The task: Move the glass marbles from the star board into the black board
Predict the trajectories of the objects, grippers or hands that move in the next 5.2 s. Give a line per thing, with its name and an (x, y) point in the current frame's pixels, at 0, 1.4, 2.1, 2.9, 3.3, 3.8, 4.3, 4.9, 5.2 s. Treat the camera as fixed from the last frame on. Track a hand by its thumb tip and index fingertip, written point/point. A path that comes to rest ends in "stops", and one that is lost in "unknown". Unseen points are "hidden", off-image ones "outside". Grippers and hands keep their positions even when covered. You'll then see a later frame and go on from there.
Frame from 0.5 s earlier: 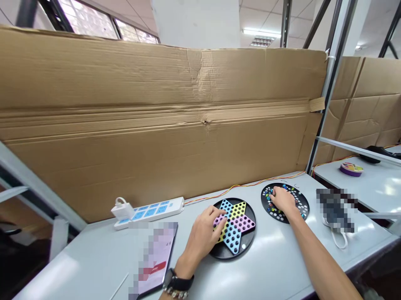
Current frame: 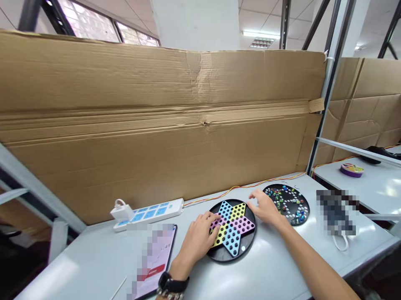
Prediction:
handful of dark blue marbles: hidden hidden hidden hidden hidden (280, 184) (270, 192) (255, 205) (248, 210)
left hand: (218, 224)/(221, 219) (228, 230)/(223, 211) stops
right hand: (249, 201)/(248, 200) (255, 195)/(250, 192) (269, 209)/(267, 210) (279, 188)/(278, 190) (276, 190)/(274, 189) (275, 178)/(276, 182) (264, 193)/(265, 195) (247, 209)/(242, 211) (263, 202)/(258, 200)

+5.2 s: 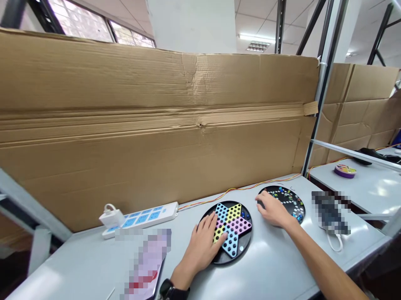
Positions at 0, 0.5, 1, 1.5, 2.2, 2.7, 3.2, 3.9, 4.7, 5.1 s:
right hand: (260, 204)/(255, 202) (302, 218)/(298, 217) (300, 203)/(301, 207) (288, 217)/(294, 222) (281, 189)/(282, 191) (245, 216)/(245, 214) (235, 215)/(236, 211) (279, 207)/(274, 203) (266, 204)/(265, 209) (264, 204)/(262, 207)

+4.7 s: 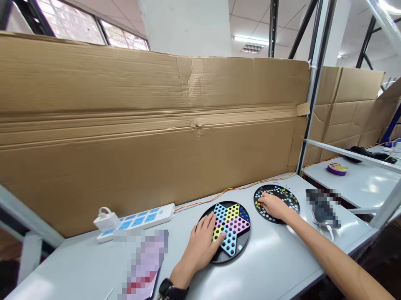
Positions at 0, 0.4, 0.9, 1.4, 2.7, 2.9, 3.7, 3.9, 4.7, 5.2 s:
handful of red marbles: hidden hidden (261, 205) (266, 211) (240, 243) stops
right hand: (263, 203)/(261, 208) (261, 203)/(259, 206) (264, 208)/(259, 208) (268, 214)/(263, 216) (294, 196)/(288, 194) (296, 197)/(289, 195) unknown

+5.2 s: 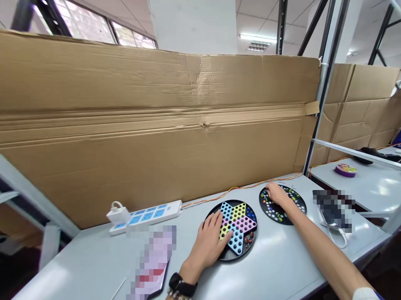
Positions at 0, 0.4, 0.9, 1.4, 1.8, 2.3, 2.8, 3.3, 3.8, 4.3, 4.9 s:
right hand: (269, 189)/(267, 193) (249, 232)/(247, 234) (282, 215)/(277, 211) (297, 214)/(297, 215) (300, 214)/(298, 213) (292, 205)/(292, 204) (282, 208)/(285, 211) (278, 190)/(279, 193) (279, 188)/(281, 193) (294, 187)/(294, 191) (284, 189)/(283, 188)

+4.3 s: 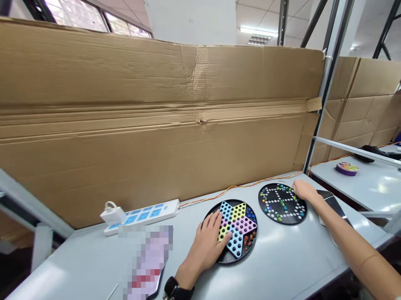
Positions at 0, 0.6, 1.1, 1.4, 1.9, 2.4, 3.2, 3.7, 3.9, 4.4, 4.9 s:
right hand: (294, 186)/(294, 190) (284, 188)/(282, 187) unknown

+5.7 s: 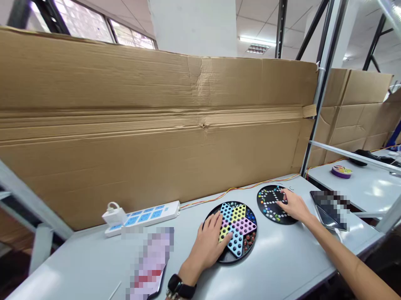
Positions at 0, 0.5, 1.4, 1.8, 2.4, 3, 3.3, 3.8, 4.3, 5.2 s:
small bunch of teal marbles: hidden (280, 198) hidden hidden hidden hidden hidden (272, 183) hidden hidden
left hand: (230, 232)/(224, 215) (230, 232)/(224, 214) (225, 228)/(222, 214) (223, 227)/(221, 214) (223, 228)/(221, 216) (224, 227)/(224, 217) (225, 227)/(225, 218) (224, 227)/(224, 219) (225, 227)/(224, 219) (210, 216)/(211, 206)
right hand: (280, 201)/(279, 195) (278, 191)/(275, 196) (264, 211)/(264, 212) (277, 183)/(279, 186) (275, 189)/(276, 190) (275, 189)/(276, 187) (273, 186)/(272, 187) (267, 177)/(269, 180) (260, 194)/(261, 193) (218, 212)/(219, 208)

